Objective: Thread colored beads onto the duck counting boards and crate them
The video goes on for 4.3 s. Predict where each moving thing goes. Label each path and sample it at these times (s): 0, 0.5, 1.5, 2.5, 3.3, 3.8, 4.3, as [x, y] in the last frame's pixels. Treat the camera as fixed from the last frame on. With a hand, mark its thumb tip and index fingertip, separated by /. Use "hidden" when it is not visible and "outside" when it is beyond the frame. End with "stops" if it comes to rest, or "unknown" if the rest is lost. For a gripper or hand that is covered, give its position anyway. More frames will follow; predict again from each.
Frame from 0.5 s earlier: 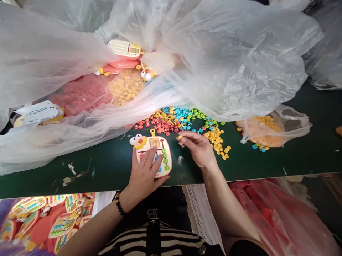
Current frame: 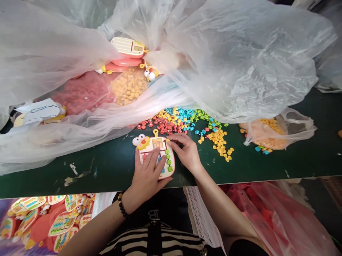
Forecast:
duck counting board: [156, 155] [156, 155] [43, 234] hidden hidden hidden hidden
duck counting board: [128, 46] [128, 46] [128, 46] [131, 44] [134, 171] [152, 174] [160, 162]
left hand: [171, 175]/[166, 157] [170, 174]/[166, 156] [77, 226]/[44, 241] [134, 68]/[131, 59] [136, 193]/[136, 177] [146, 198]/[162, 181] [170, 181]/[170, 164]
right hand: [168, 140]/[166, 138] [166, 141]/[161, 138] [186, 160]/[183, 156] [190, 165]/[185, 164] [175, 138]/[171, 134] [165, 132]/[163, 131] [178, 136]/[178, 134]

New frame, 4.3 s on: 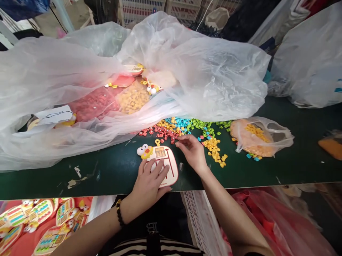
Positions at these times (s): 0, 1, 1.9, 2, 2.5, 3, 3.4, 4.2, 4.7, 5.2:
red bead: [177, 139] hidden hidden hidden hidden [159, 161] hidden hidden hidden hidden
left hand: [169, 184]/[168, 167] [167, 184]/[167, 166] [168, 186]/[155, 158] [168, 187]/[155, 160] [166, 186]/[158, 168] [161, 183]/[157, 173] [167, 189]/[164, 162] [165, 187]/[159, 171] [162, 184]/[158, 173] [166, 188]/[158, 161]
right hand: [176, 141]/[175, 140] [171, 160]/[166, 148] [168, 155]/[165, 146] [171, 155]/[169, 145] [170, 154]/[166, 151] [164, 176]/[154, 168] [202, 142]/[199, 140] [171, 158]/[165, 148] [164, 172]/[158, 162] [174, 145]/[172, 143]

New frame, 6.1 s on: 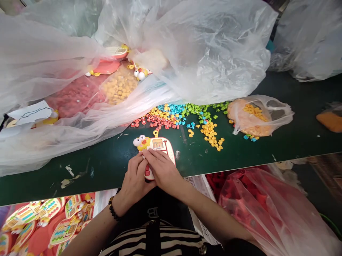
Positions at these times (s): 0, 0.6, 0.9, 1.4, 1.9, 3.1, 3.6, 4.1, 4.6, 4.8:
yellow bead: hidden [175, 120] [188, 127] hidden hidden [153, 162] hidden hidden hidden hidden
yellow bead: hidden hidden hidden hidden hidden hidden [188, 123] [178, 124] [174, 128] [172, 127]
left hand: [157, 172]/[151, 155] [159, 172]/[155, 152] [163, 172]/[157, 152] [164, 171]/[156, 151] [162, 170]/[153, 149] [162, 168]/[156, 150] [164, 170]/[160, 158] stops
right hand: [151, 164]/[142, 151] [178, 126]/[172, 125] [179, 123]/[175, 121] [164, 134]/[161, 134] [158, 155]/[152, 142] [157, 156]/[149, 145] [189, 126]/[186, 125] [180, 124]/[176, 123] [177, 126]/[172, 124] [173, 128]/[169, 126]

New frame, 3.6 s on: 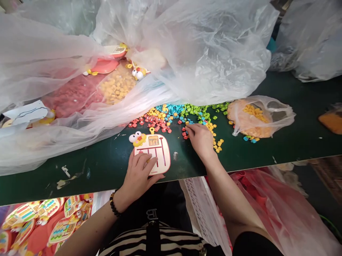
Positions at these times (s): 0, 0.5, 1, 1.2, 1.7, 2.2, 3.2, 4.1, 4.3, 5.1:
yellow bead: [187, 124] [176, 125] [172, 128] [170, 128] [175, 129] [167, 134] hidden hidden hidden hidden
left hand: [161, 171]/[157, 160] [161, 172]/[157, 160] [161, 171]/[157, 159] [160, 171]/[157, 159] [160, 171]/[157, 159] [160, 171]/[157, 159] [162, 171]/[153, 148] [162, 172]/[155, 156] [162, 171]/[155, 154] [161, 170]/[153, 147]
right hand: [188, 127]/[185, 126] [178, 125]/[175, 124] [176, 127]/[171, 125] [171, 129]/[167, 127] [176, 128]/[174, 126] [167, 134]/[163, 131] [162, 153]/[149, 151] [162, 140]/[156, 135] [162, 148]/[157, 138] [157, 161]/[144, 156]

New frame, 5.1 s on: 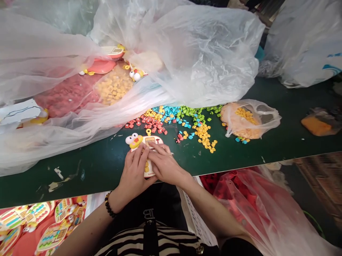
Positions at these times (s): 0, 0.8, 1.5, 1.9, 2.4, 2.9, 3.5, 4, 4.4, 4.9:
blue bead: hidden hidden hidden [168, 124] [154, 156] hidden hidden [155, 160] [155, 160] hidden
left hand: [157, 171]/[149, 148] [158, 173]/[153, 152] [159, 172]/[152, 148] [162, 173]/[158, 149] [162, 172]/[160, 156] [160, 173]/[157, 162] [164, 173]/[162, 156] [161, 170]/[156, 152] [161, 170]/[154, 149] [165, 176]/[160, 148]
right hand: [154, 162]/[141, 157] [176, 123]/[172, 121] [159, 149]/[152, 140] [166, 126]/[164, 124] [157, 140]/[150, 135] [156, 157]/[146, 145] [180, 130]/[176, 130] [158, 142]/[153, 140] [158, 160]/[153, 149] [180, 124]/[176, 122]

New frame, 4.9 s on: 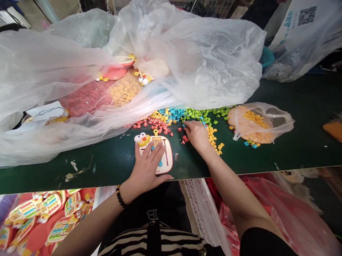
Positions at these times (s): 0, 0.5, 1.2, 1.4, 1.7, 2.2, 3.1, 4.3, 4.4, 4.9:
blue bead: [184, 125] [165, 139] hidden hidden hidden [160, 152] hidden hidden hidden hidden
green bead: hidden hidden hidden hidden hidden hidden [199, 116] [168, 165] stops
green bead: hidden hidden hidden hidden hidden hidden hidden hidden [190, 121] [164, 137]
left hand: [169, 173]/[165, 146] [168, 174]/[172, 154] [169, 172]/[168, 150] [168, 173]/[169, 153] [164, 169]/[166, 148] [162, 172]/[163, 155] [169, 171]/[167, 154] [169, 170]/[164, 153] stops
right hand: [186, 125]/[182, 123] [168, 138]/[163, 137] [168, 148]/[164, 136] [167, 152]/[164, 139] [163, 156]/[157, 143] [191, 145]/[188, 141] [200, 118]/[195, 117] [192, 120]/[190, 120] [189, 120]/[189, 121] [167, 139]/[160, 138]

